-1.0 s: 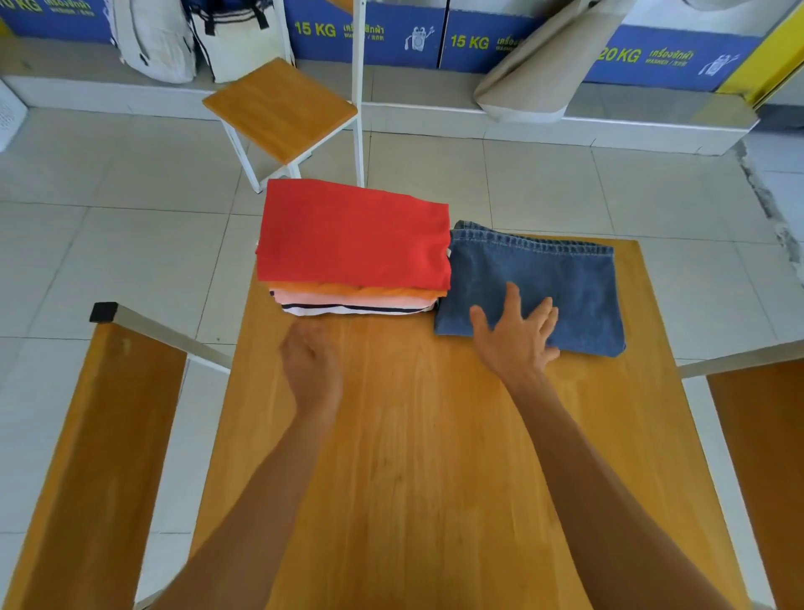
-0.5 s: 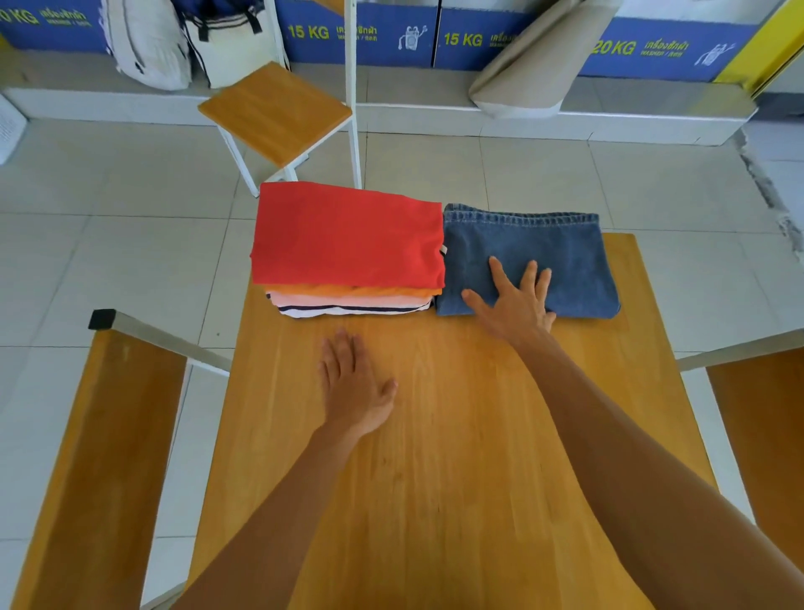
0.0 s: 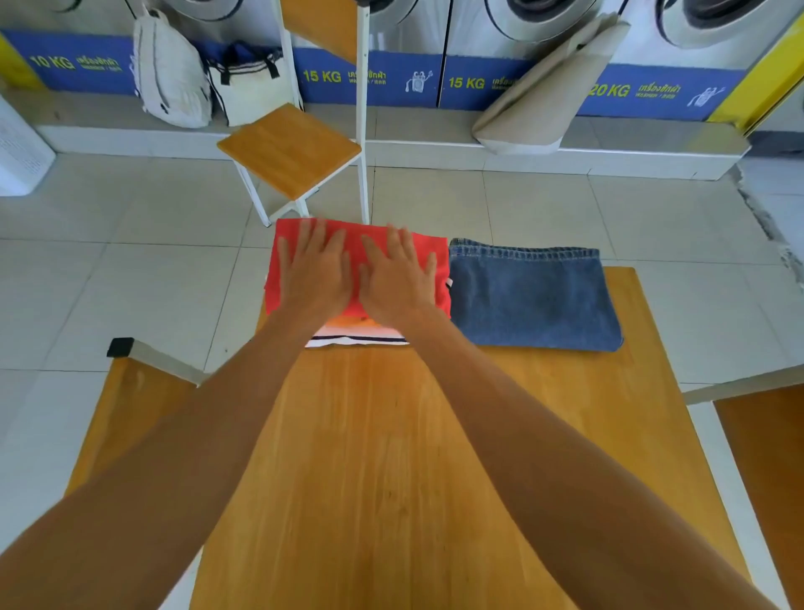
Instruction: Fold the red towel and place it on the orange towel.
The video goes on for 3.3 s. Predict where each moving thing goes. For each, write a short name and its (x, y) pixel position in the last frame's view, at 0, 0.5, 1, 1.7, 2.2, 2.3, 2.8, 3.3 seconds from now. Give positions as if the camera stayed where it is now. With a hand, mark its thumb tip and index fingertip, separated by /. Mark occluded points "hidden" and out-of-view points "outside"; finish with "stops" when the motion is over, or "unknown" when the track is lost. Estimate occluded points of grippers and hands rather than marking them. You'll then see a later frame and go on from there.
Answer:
left hand: (343, 252)/(342, 233) (340, 269)/(329, 240) (336, 269)/(329, 241) (336, 270)/(328, 240) (336, 270)/(328, 241) (334, 269)/(330, 241) (312, 247)/(299, 234) (313, 244)/(302, 231)
right hand: (365, 262)/(367, 235) (389, 262)/(403, 237) (419, 266)/(435, 246) (394, 249)/(414, 225) (365, 256)/(376, 234) (364, 263)/(377, 237) stops

